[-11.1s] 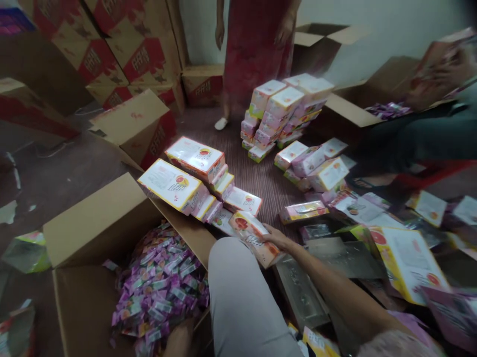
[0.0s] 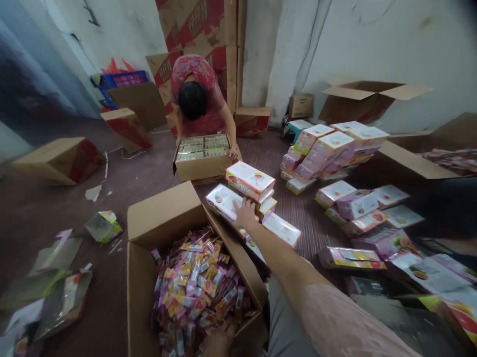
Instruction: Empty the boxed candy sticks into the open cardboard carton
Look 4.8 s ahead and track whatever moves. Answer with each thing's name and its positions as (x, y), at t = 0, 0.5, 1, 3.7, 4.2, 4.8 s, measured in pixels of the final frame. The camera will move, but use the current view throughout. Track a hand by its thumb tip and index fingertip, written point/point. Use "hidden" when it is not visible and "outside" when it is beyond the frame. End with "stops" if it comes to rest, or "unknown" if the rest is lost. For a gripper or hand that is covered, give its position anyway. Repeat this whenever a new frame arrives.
purple passion fruit candy box: (227, 203) (211, 239) (194, 312) (161, 252) (167, 260) outside
right hand: (231, 226)/(233, 200) (225, 255)/(216, 234) (209, 247)/(203, 248) (204, 234)/(196, 232) (215, 241)/(207, 233) (412, 292)/(420, 281)

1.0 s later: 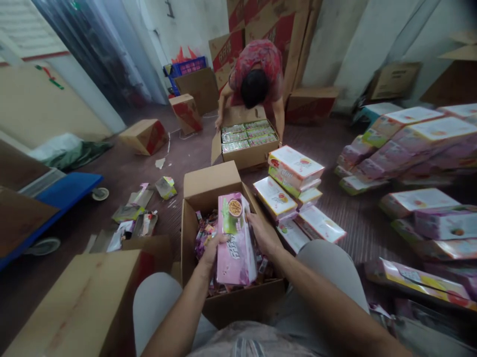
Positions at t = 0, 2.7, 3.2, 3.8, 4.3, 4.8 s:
purple passion fruit candy box: (234, 239) (211, 203) (218, 203) outside hidden hidden
yellow, pink and white candy box: (274, 197) (274, 197) (274, 197) (274, 197) (272, 192) (266, 190)
right hand: (246, 210)/(240, 213) (243, 200)/(236, 199) (254, 201)/(248, 197) outside (267, 213)/(281, 194) (277, 199)/(281, 192)

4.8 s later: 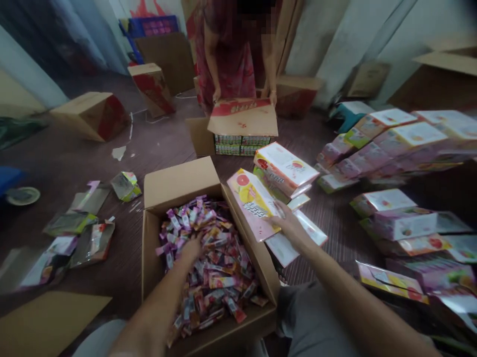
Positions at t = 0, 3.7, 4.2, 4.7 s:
yellow, pink and white candy box: (254, 203) (320, 225) hidden hidden
right hand: (267, 215)/(270, 202) (329, 245)/(337, 223) outside (292, 194)/(307, 170)

